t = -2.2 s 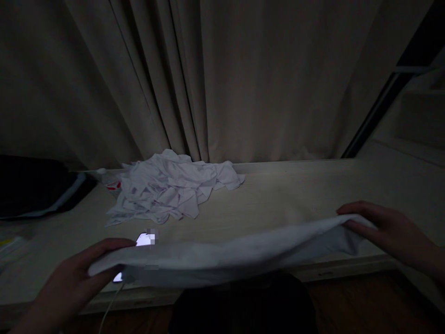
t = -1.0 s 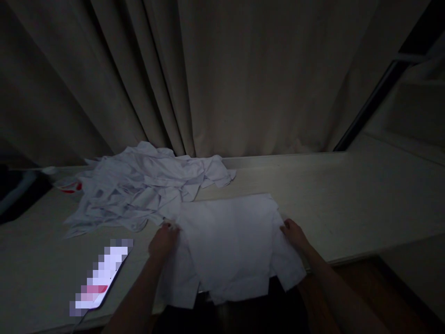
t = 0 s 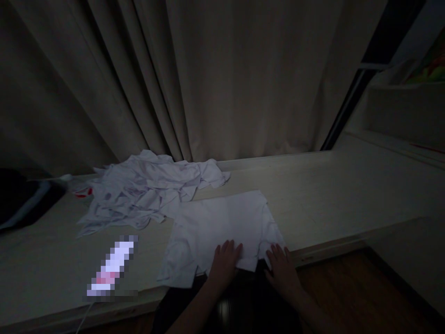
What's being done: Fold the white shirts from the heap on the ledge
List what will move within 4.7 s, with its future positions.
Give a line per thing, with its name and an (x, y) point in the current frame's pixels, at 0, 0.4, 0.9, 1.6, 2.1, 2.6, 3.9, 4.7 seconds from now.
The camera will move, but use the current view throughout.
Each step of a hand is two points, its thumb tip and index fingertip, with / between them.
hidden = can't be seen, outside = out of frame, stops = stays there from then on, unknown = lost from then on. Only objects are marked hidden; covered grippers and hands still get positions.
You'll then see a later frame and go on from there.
white shirt: (221, 234) (220, 234) (223, 234) (223, 235) (225, 244) (223, 261) (215, 243) (213, 242)
left hand: (233, 267)/(239, 246) (236, 265)/(242, 252) (242, 268)/(242, 244) (184, 276)/(201, 257) (182, 285)/(196, 273) (160, 278)/(173, 272) (160, 226)/(161, 231) (173, 230)/(174, 231)
right hand: (270, 268)/(267, 253) (271, 253)/(266, 250) (260, 264)/(256, 255) (271, 255)/(253, 249) (272, 261)/(259, 258) (284, 248)/(274, 250) (258, 208)/(256, 206) (247, 213)/(246, 212)

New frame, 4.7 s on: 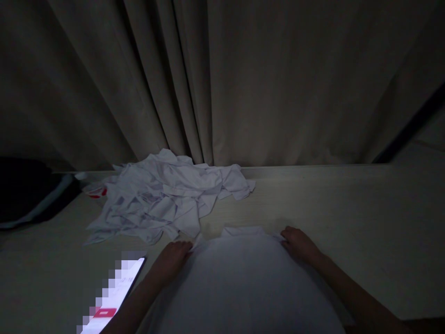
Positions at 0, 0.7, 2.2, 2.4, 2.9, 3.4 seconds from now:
white shirt: (240, 281) (242, 280) (242, 276) (242, 275) (243, 271) (238, 273)
left hand: (190, 255)/(191, 255) (188, 237)/(188, 243) (194, 234)/(196, 233) (192, 228)/(193, 229) (197, 226)/(200, 225) (231, 251)/(224, 231)
right hand: (284, 243)/(282, 241) (288, 229)/(282, 222) (280, 223)/(279, 223) (283, 220)/(283, 221) (282, 219)/(281, 219) (248, 239)/(251, 228)

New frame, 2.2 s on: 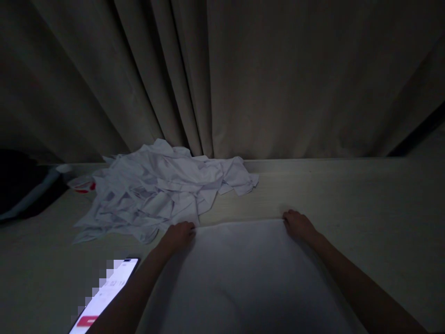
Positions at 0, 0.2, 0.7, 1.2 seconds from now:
left hand: (191, 232)/(193, 230) (189, 227)/(190, 227) (195, 224)/(198, 222) (232, 251)/(225, 229)
right hand: (286, 220)/(285, 221) (289, 218)/(288, 219) (288, 216)/(287, 216) (250, 238)/(253, 225)

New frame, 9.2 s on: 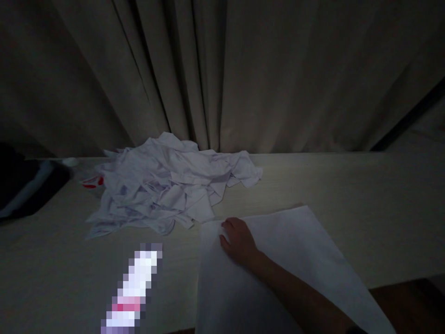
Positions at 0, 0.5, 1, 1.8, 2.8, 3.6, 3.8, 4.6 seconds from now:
white shirt: (275, 274) (269, 277) (265, 274) (265, 262) (265, 258) (263, 258) (264, 261) (269, 266)
right hand: (223, 234)/(223, 224) (300, 228)/(301, 217) (295, 231)/(297, 216) (290, 231)/(290, 216) (288, 227)/(290, 216) (277, 226)/(278, 211) (276, 226)/(277, 211) (278, 238)/(277, 221)

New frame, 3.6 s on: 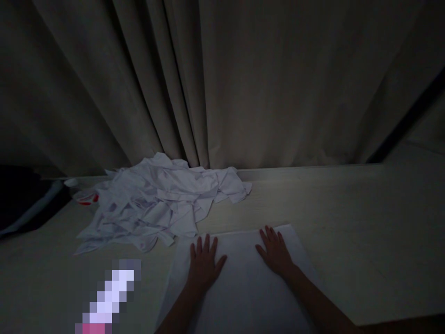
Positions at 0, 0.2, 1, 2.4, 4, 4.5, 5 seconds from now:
white shirt: (241, 283) (242, 286) (245, 293) (247, 295) (242, 294) (242, 294) (247, 293)
left hand: (223, 258)/(216, 238) (226, 258)/(218, 237) (220, 268)/(211, 248) outside unknown
right hand: (258, 246)/(262, 230) (258, 246)/(261, 230) (257, 261)/(259, 240) outside (325, 278)/(323, 279) (317, 264)/(313, 266) (296, 253)/(296, 240)

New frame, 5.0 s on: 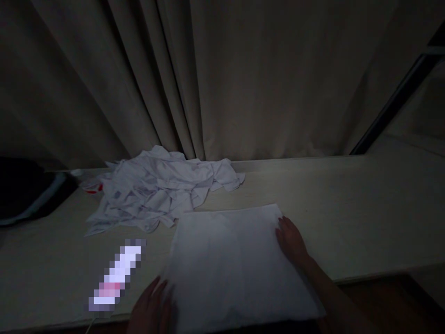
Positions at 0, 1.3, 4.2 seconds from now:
left hand: (173, 298)/(173, 279) (193, 286)/(188, 267) outside/(156, 318)
right hand: (279, 231)/(280, 221) (278, 264)/(279, 246) (320, 298)/(317, 290)

